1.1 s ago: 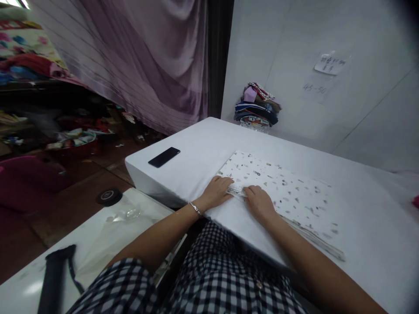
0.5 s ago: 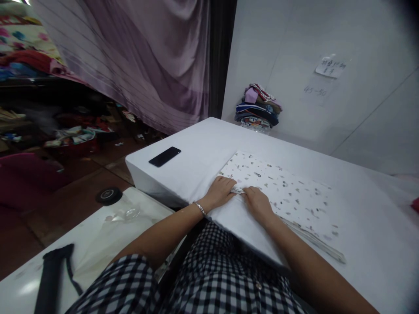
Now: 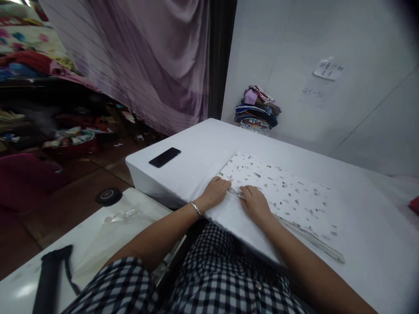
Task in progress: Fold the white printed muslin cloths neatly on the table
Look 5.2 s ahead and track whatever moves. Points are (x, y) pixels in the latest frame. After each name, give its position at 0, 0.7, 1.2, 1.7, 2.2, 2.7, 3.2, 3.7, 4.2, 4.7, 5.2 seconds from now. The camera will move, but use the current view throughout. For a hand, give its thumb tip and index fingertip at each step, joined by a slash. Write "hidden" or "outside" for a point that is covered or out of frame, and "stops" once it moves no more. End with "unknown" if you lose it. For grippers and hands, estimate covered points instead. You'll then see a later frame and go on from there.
white printed muslin cloth: (278, 194) (278, 192) (278, 192) (278, 192) (278, 191) (276, 189) (267, 184) stops
left hand: (224, 187)/(229, 188) (228, 189)/(229, 191) (227, 192)/(228, 194) (226, 192)/(225, 193) (226, 194)/(228, 190) (228, 192)/(226, 192) (243, 192)/(242, 180) (243, 189)/(241, 179) (239, 183)/(236, 179) (237, 181)/(235, 179) (236, 181)/(234, 179)
right hand: (243, 198)/(240, 190) (244, 198)/(238, 193) (240, 199)/(238, 199) (242, 200)/(235, 193) (253, 206)/(247, 199) (261, 210)/(255, 204) (291, 233)/(291, 216) (356, 255)/(349, 254) (338, 237)/(345, 254) (341, 240)/(346, 253) (336, 241)/(352, 256)

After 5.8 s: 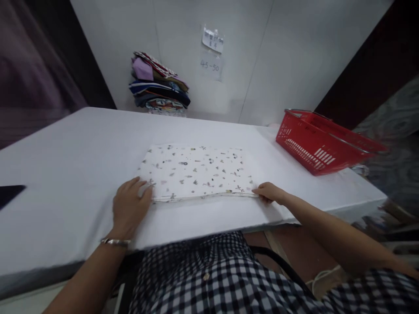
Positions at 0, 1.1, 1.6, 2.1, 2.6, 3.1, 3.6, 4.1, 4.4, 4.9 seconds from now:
white printed muslin cloth: (196, 173) (198, 176) (200, 176) (203, 178) (199, 175) (198, 173) (227, 173) (228, 172) (231, 173) (232, 172)
left hand: (149, 187)/(147, 183) (147, 185)/(137, 172) (163, 186)/(156, 173) (145, 172)/(138, 172) (152, 165)/(150, 171) (175, 144)/(173, 147) (245, 155)/(242, 159) (211, 166)/(205, 159) (222, 172)/(215, 163) (230, 193)/(224, 172)
right hand: (251, 191)/(260, 196) (252, 183)/(253, 179) (228, 187)/(226, 176) (238, 172)/(238, 165) (182, 172)/(184, 160) (190, 157)/(189, 154) (249, 156)/(231, 163) (241, 165)/(235, 158) (248, 168)/(242, 161) (247, 167)/(249, 162)

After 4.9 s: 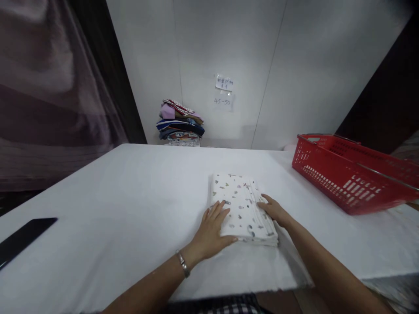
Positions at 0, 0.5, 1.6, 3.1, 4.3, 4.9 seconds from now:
left hand: (235, 239)/(230, 210) (229, 238)/(231, 217) (224, 234)/(226, 224) (258, 210)/(259, 191) (246, 195)/(246, 182) (265, 240)/(265, 221)
right hand: (258, 203)/(261, 195) (260, 196)/(258, 192) (260, 201)/(256, 197) (259, 190)/(261, 190) (224, 264)/(219, 234) (262, 215)/(254, 214)

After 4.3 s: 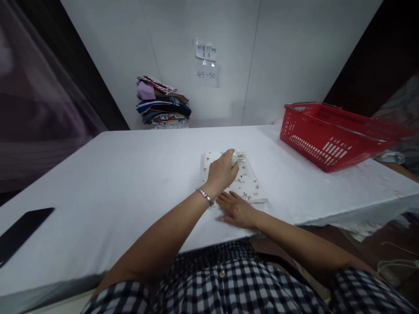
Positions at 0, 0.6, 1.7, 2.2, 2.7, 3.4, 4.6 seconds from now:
left hand: (234, 163)/(234, 152) (253, 198)/(253, 184) (224, 195)/(223, 187) (223, 197)/(222, 187) stops
right hand: (220, 221)/(214, 200) (250, 180)/(244, 181) (246, 168)/(253, 163) (244, 167)/(252, 160) (243, 157)/(248, 157) (242, 159)/(249, 151) (236, 185)/(238, 172)

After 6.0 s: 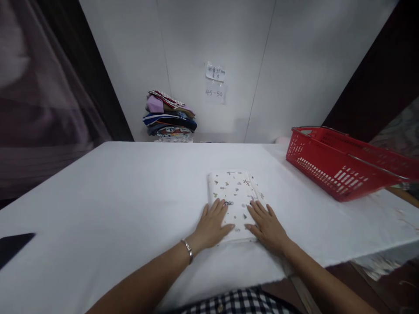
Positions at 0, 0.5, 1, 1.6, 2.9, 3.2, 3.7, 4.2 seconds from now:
white printed muslin cloth: (236, 205) (239, 205) (240, 204) (231, 211) (234, 219) (256, 198) (197, 228) (197, 228)
left hand: (234, 222)/(229, 203) (222, 210)/(215, 200) (227, 206)/(219, 202) (212, 208)/(209, 204) (205, 215)/(200, 203) (198, 194)/(202, 194) (156, 204)/(183, 205) (154, 209)/(181, 207)
right hand: (248, 225)/(247, 206) (266, 201)/(267, 193) (257, 197)/(262, 200) (248, 209)/(252, 207) (252, 186)/(254, 173) (225, 174)/(228, 145) (170, 221)/(168, 206) (183, 221)/(184, 206)

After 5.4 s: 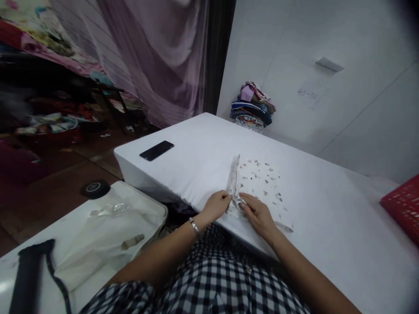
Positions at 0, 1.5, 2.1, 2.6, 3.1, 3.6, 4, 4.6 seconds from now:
white printed muslin cloth: (258, 194) (259, 192) (266, 196) (270, 196) (268, 171) (255, 175) stops
left hand: (232, 196)/(229, 204) (241, 182)/(234, 187) (243, 182)/(236, 182) (252, 184)/(245, 180) (248, 158)/(248, 153) (231, 167)/(227, 165) (228, 187)/(229, 183) (233, 189)/(230, 185)
right hand: (243, 205)/(236, 198) (276, 186)/(272, 189) (284, 189)/(286, 190) (282, 191)/(282, 192) (287, 169)/(286, 167) (269, 175)/(272, 171) (236, 190)/(234, 183) (245, 183)/(243, 183)

